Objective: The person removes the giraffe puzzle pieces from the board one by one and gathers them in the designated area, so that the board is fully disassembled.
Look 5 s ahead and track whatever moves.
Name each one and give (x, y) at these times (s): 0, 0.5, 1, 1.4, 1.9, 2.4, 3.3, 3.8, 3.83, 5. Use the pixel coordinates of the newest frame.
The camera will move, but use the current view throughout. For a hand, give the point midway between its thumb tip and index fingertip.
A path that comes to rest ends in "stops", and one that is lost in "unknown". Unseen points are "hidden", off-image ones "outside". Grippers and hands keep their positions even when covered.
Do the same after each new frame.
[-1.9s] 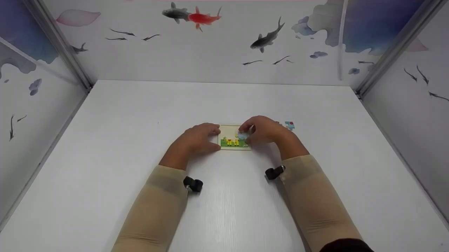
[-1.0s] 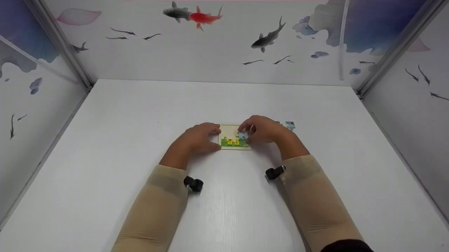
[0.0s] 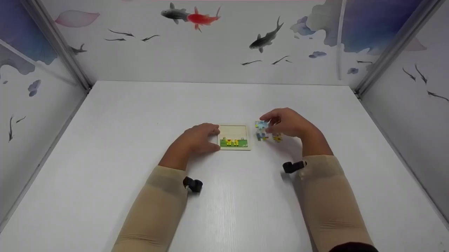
light blue puzzle piece: (262, 125) (282, 127) (290, 132) (291, 136) stops
right hand: (266, 127) (286, 129) (293, 134) (295, 137) (294, 136) (277, 131) (234, 135) (232, 143) stops

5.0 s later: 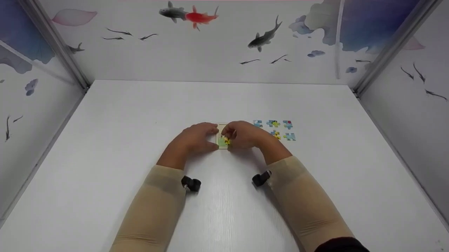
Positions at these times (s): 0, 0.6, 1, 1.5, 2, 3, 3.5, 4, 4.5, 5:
green and yellow corner puzzle piece: (223, 141) (225, 140) (237, 138) (260, 141) (264, 147) stops
right hand: (230, 143) (230, 141) (243, 138) (266, 143) (270, 148) (266, 147) (245, 141) (240, 142) stops

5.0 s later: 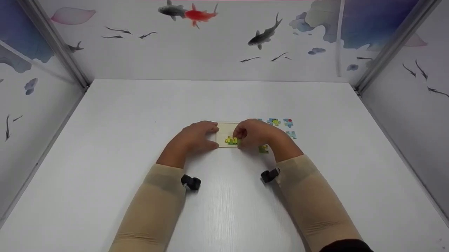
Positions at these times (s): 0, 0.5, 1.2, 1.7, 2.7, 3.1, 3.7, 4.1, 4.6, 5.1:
yellow giraffe legs puzzle piece: (232, 141) (232, 140) (232, 139) (251, 134) (279, 147) stops
right hand: (240, 143) (241, 141) (240, 139) (259, 135) (287, 146) (287, 146) (270, 139) (252, 138) (247, 141) (246, 142)

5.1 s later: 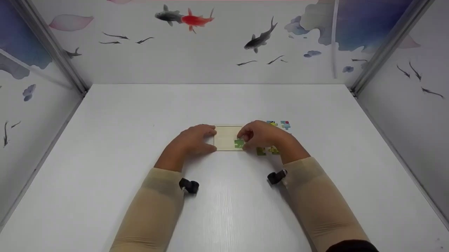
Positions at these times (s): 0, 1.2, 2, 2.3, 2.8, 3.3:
green corner puzzle piece: (239, 143) (255, 138) (291, 145) (292, 149) stops
right hand: (244, 145) (260, 138) (296, 147) (297, 150) (296, 148) (287, 140)

